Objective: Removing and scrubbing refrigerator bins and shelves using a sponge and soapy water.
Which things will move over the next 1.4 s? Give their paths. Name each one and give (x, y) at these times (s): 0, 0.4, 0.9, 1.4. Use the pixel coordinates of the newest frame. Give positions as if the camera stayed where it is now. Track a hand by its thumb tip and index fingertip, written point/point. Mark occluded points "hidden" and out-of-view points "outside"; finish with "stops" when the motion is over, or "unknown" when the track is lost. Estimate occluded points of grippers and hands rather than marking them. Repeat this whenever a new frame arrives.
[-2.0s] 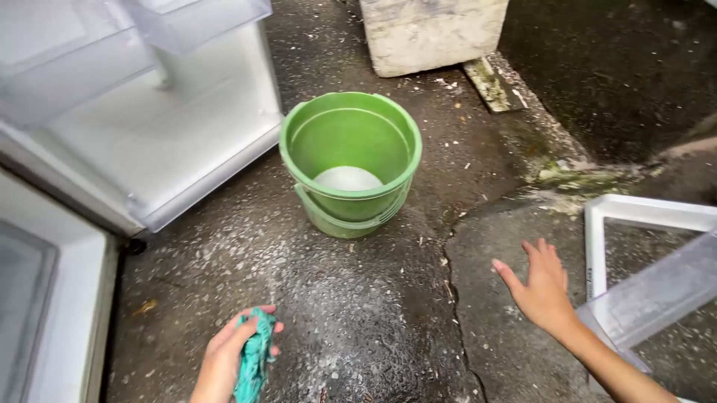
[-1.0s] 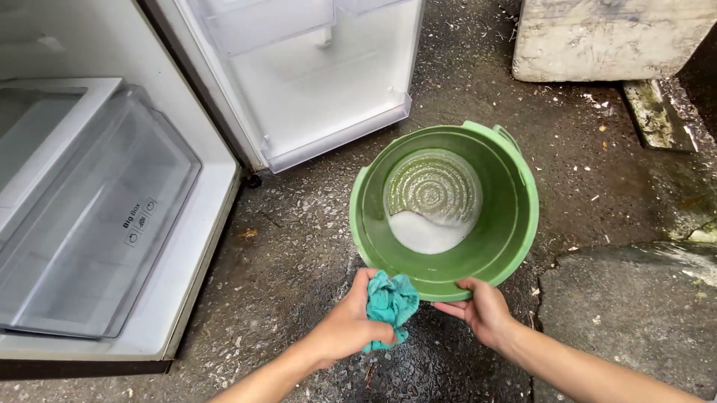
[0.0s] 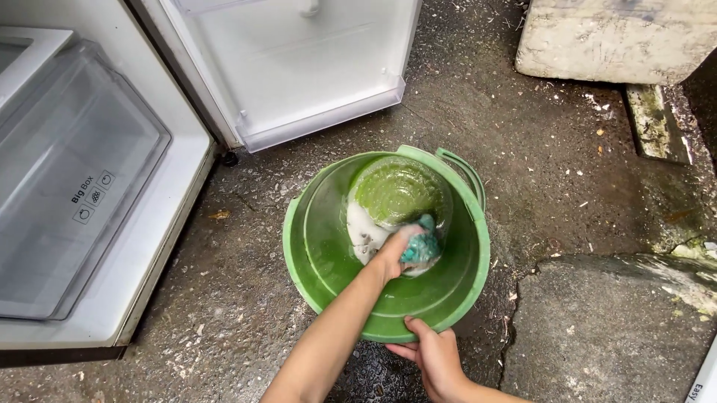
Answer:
green plastic bucket: (388, 243) (363, 246) (376, 237) (373, 249)
teal cleaning cloth: (421, 246) (391, 235) (370, 243) (384, 247)
left hand: (424, 230)/(427, 236) (399, 222)/(411, 221) (384, 214)/(365, 233) (395, 272)/(393, 247)

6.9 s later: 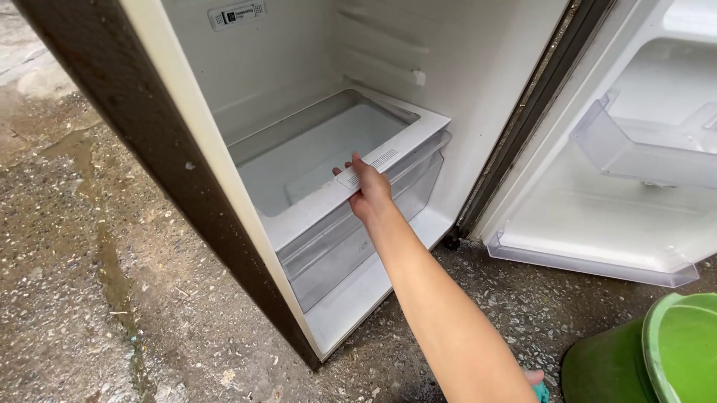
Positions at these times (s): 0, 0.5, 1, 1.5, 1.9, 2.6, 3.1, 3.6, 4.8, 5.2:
teal cleaning cloth: hidden hidden outside outside outside outside outside (379, 393) (526, 355) (425, 397)
white-framed glass shelf with vent: (325, 154) (325, 144) (368, 200) (498, 368) (492, 400) (455, 399) (451, 385) (453, 379) (451, 381) (459, 389)
right hand: (354, 156)/(365, 163) (366, 138)/(358, 152) (445, 196)/(428, 203) outside/(573, 390) outside outside outside outside outside outside

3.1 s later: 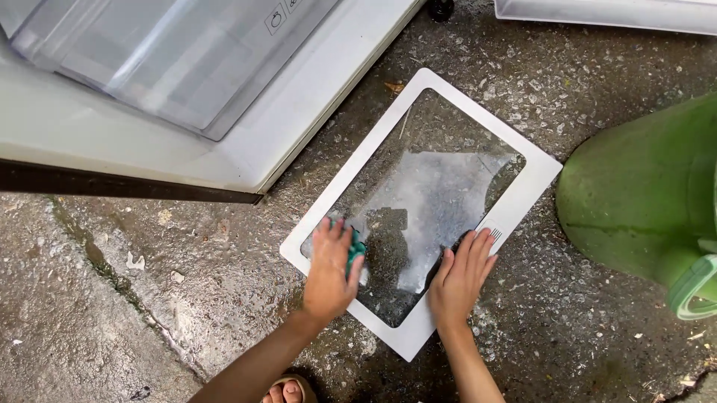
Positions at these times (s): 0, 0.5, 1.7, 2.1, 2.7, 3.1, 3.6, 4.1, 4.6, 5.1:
teal cleaning cloth: (353, 249) (330, 227) (519, 165) (385, 225) (423, 213) (339, 255) (469, 245) (516, 202) (312, 270) (298, 277)
white-framed glass shelf with vent: (417, 210) (422, 202) (417, 206) (427, 213) (427, 214) (422, 219) (422, 224) (429, 218) (428, 231) (419, 250)
left hand: (365, 259)/(358, 235) (341, 236)/(333, 207) (504, 188)/(534, 165) (376, 229)/(404, 209) (415, 223)/(443, 199) (329, 271)/(356, 240) (457, 261)/(482, 243) (508, 218)/(528, 206) (317, 278)/(326, 264) (309, 287)/(312, 270)
right hand: (450, 251)/(475, 229) (454, 249)/(475, 227) (460, 251)/(480, 229) (459, 252)/(483, 229) (456, 253)/(481, 230) (456, 257)/(480, 234) (440, 280)/(487, 277) (436, 279)/(483, 275) (457, 287)/(491, 284) (470, 257)/(494, 235)

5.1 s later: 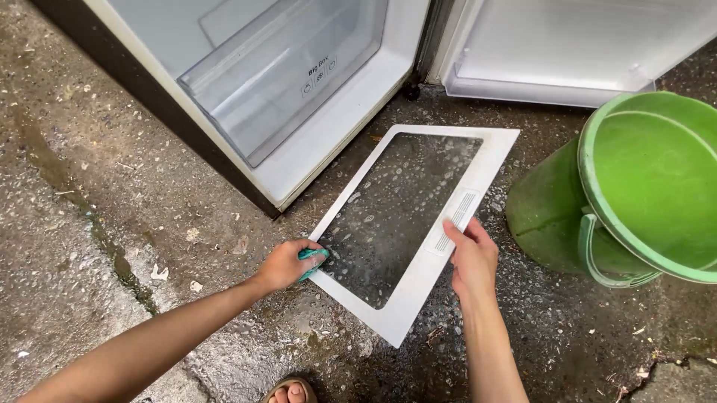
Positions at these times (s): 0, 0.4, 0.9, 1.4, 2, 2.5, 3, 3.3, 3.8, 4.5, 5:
teal cleaning cloth: (311, 261) (339, 240) (549, 323) (534, 364) (568, 330) (554, 333) (366, 129) (372, 247) (361, 278) (410, 304) (397, 270)
white-framed glass shelf with vent: (406, 224) (447, 208) (501, 222) (487, 205) (503, 212) (471, 203) (465, 265) (474, 377) (434, 378) (444, 381) (440, 373)
left hand: (321, 267)/(322, 258) (353, 235)/(353, 226) (535, 349)/(559, 334) (550, 396)/(557, 368) (558, 364)/(572, 341) (555, 344)/(567, 329) (379, 90)/(386, 100) (406, 245)/(393, 242) (386, 280)/(373, 266) (398, 315)/(412, 292) (393, 285)/(403, 277)
right hand: (440, 220)/(456, 213) (485, 165)/(491, 139) (520, 191)/(525, 170) (511, 201)/(523, 175) (519, 202)/(526, 180) (484, 205)/(486, 176) (555, 340)/(526, 297) outside outside outside outside

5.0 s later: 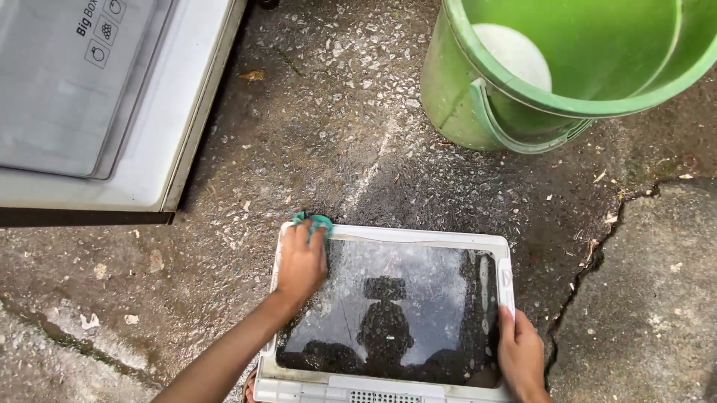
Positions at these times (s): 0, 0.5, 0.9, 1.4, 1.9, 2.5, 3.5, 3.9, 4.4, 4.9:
teal cleaning cloth: (315, 225) (293, 227) (360, 238) (458, 236) (346, 249) (507, 332) (496, 286) (501, 274) (440, 368) (467, 318)
left hand: (316, 243)/(325, 230) (305, 241)/(305, 226) (370, 251)/(372, 238) (456, 251)/(466, 241) (353, 272)/(358, 265) (495, 339)/(511, 337) (484, 294)/(508, 296) (490, 289)/(514, 291) (421, 386)/(448, 386) (450, 347)/(473, 335)
right hand: (506, 310)/(498, 326) (503, 309)/(498, 315) (507, 311)/(497, 330) (506, 314)/(490, 323) (508, 314)/(490, 321) (532, 317)/(502, 312) (534, 323)/(503, 315) (533, 323)/(503, 315) (518, 316)/(495, 315) (504, 314)/(490, 316)

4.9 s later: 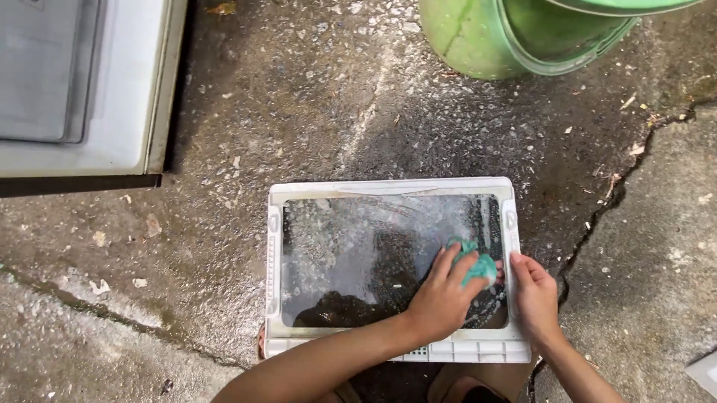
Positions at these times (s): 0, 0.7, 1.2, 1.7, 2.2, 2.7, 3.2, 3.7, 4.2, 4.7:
teal cleaning cloth: (475, 265) (210, 247) (274, 188) (306, 203) (299, 195) (485, 300) (289, 178) (463, 303) (314, 251) (339, 262)
white-framed glass shelf with vent: (394, 269) (404, 262) (420, 193) (411, 188) (418, 190) (408, 187) (412, 189) (410, 199) (403, 200) (408, 197)
left hand: (457, 294)/(482, 282) (215, 263)/(221, 245) (278, 207)/(283, 187) (310, 220)/(318, 203) (293, 217)/(306, 198) (477, 308)/(486, 301) (297, 191)/(299, 180) (452, 307)/(468, 307) (318, 272)/(326, 256) (345, 281)/(348, 263)
right hand: (514, 259)/(500, 262) (514, 252)/(500, 274) (527, 215)/(502, 233) (510, 211)/(495, 233) (507, 215)/(498, 231) (514, 224)/(502, 244) (508, 219)/(495, 237) (500, 231)/(488, 247) stops

